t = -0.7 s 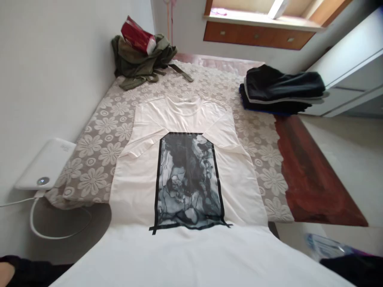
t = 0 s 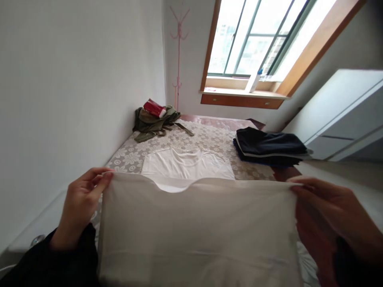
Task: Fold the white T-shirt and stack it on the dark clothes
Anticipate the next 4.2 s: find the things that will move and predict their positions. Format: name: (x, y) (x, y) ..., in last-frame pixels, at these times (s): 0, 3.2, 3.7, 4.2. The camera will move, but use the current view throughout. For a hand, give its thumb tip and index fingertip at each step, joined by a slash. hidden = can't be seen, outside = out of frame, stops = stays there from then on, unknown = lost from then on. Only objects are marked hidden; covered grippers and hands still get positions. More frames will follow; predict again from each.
white T-shirt: (196, 215) (188, 195) (189, 198) (188, 189)
left hand: (116, 173)/(113, 172) (118, 232)/(108, 233) (108, 239)/(116, 232) (105, 200)/(106, 198)
right hand: (283, 179)/(281, 179) (273, 243)/(274, 247) unknown

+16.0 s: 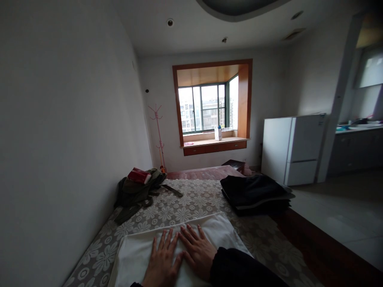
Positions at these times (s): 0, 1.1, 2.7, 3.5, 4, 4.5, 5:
white T-shirt: (180, 248) (180, 248) (180, 255) (178, 256) (188, 256) (203, 246) (212, 247)
left hand: (180, 253)/(179, 234) (180, 252)/(179, 234) (123, 284)/(114, 279) (125, 277)/(125, 246) (153, 236)/(150, 210) (179, 240)/(179, 228) (192, 268)/(190, 243)
right hand: (180, 254)/(176, 234) (180, 254)/(176, 234) (209, 231)/(211, 218) (189, 265)/(180, 232) (198, 207)/(186, 216) (207, 230)/(200, 204) (230, 248)/(214, 218)

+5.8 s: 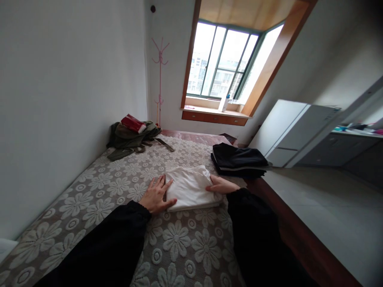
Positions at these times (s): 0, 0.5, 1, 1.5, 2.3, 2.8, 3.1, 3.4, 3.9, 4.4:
white T-shirt: (191, 189) (192, 185) (221, 140) (229, 149) (231, 146) (232, 156) stops
right hand: (205, 191)/(207, 183) (207, 177)/(198, 160) (232, 132)/(225, 123) (241, 144)/(237, 134) (244, 143)/(239, 134) (242, 145)/(243, 144) (248, 152)/(247, 147) (236, 153)/(235, 149) (213, 158)/(217, 151) (213, 173)/(218, 152)

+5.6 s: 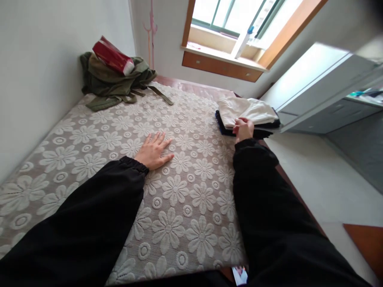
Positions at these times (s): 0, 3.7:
left hand: (173, 155)/(172, 140) (148, 121)/(151, 122)
right hand: (236, 119)/(236, 119) (142, 103)/(144, 108)

